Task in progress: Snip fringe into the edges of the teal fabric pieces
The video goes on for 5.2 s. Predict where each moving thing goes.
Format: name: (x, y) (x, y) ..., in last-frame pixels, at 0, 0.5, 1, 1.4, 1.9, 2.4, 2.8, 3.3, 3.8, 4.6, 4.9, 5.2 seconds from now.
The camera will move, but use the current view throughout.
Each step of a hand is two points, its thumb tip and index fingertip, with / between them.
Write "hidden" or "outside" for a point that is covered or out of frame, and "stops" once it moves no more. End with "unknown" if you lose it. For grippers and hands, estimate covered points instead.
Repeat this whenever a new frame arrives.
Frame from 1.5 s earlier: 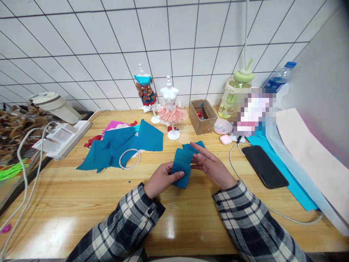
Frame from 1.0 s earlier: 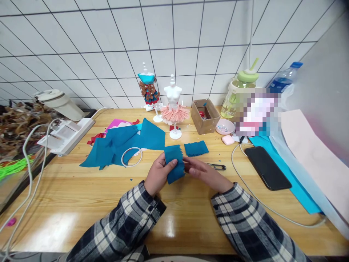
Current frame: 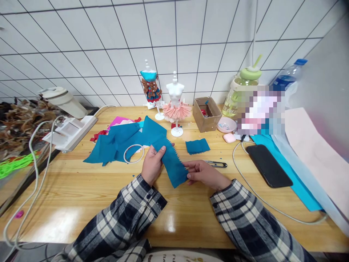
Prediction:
fringed teal fabric strip: (172, 163) (179, 155) (175, 155) (176, 155) (177, 157) (178, 158) (178, 157) (179, 158) (181, 161) (184, 163) stops
black thread snips: (216, 164) (216, 164) (216, 164) (210, 164) (197, 167) (192, 170) (192, 170) (192, 170) (193, 172) stops
left hand: (167, 145)/(166, 140) (169, 151)/(181, 173) (181, 158)/(183, 157) (183, 163)/(180, 161) (184, 166)/(182, 160) (187, 169)/(184, 159) (187, 169)/(184, 160) (188, 168)/(185, 160) (188, 175)/(187, 168) (188, 179)/(189, 170) stops
right hand: (184, 178)/(176, 166) (189, 163)/(185, 147) (191, 165)/(189, 152) (213, 165)/(216, 165) (198, 163)/(196, 173) (193, 167)/(196, 176) (193, 168)/(196, 176) (192, 168)/(195, 176) (193, 168)/(195, 181) (192, 171)/(196, 185) stops

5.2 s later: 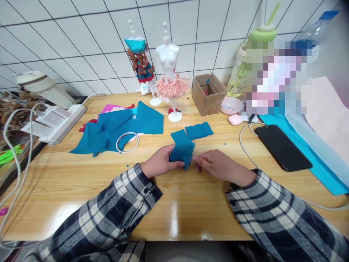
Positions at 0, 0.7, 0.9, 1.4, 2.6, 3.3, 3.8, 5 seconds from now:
fringed teal fabric strip: (182, 148) (182, 149) (184, 152) (185, 148) (174, 153) (188, 167) (189, 164) (192, 133)
black thread snips: (195, 158) (199, 143) (205, 145) (206, 146) (196, 160) (211, 149) (204, 150) (213, 127)
wide teal fabric piece: (149, 119) (149, 119) (149, 119) (149, 119) (149, 119) (149, 119) (149, 119) (155, 135)
left hand: (187, 166)/(188, 156) (188, 167)/(190, 152) (188, 171)/(192, 156) (186, 174)/(196, 149) (170, 137)/(167, 124) (186, 178)/(193, 144) (190, 166)/(191, 167) (142, 135)/(145, 130)
right hand: (192, 157)/(199, 172) (195, 146)/(194, 152) (197, 147)/(195, 146) (195, 157)/(192, 141) (190, 172)/(181, 165) (194, 156)/(194, 142) (192, 152)/(194, 143) (210, 130)/(207, 120)

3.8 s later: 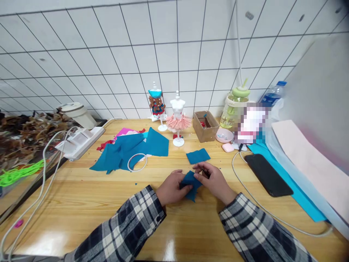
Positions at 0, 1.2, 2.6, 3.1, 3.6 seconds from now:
fringed teal fabric strip: (191, 185) (194, 157) stops
black thread snips: (203, 172) (211, 153) (206, 158) stops
wide teal fabric piece: (157, 143) (164, 157) (173, 164) (177, 166) (177, 164)
left hand: (192, 187)/(193, 187) (156, 157)/(157, 153) (172, 185)/(173, 185) (172, 190)/(175, 180) (171, 184)/(173, 185)
right hand: (194, 174)/(195, 166) (209, 155)/(206, 147) (183, 190)/(181, 179) (186, 175)/(183, 170) (182, 183)/(181, 165)

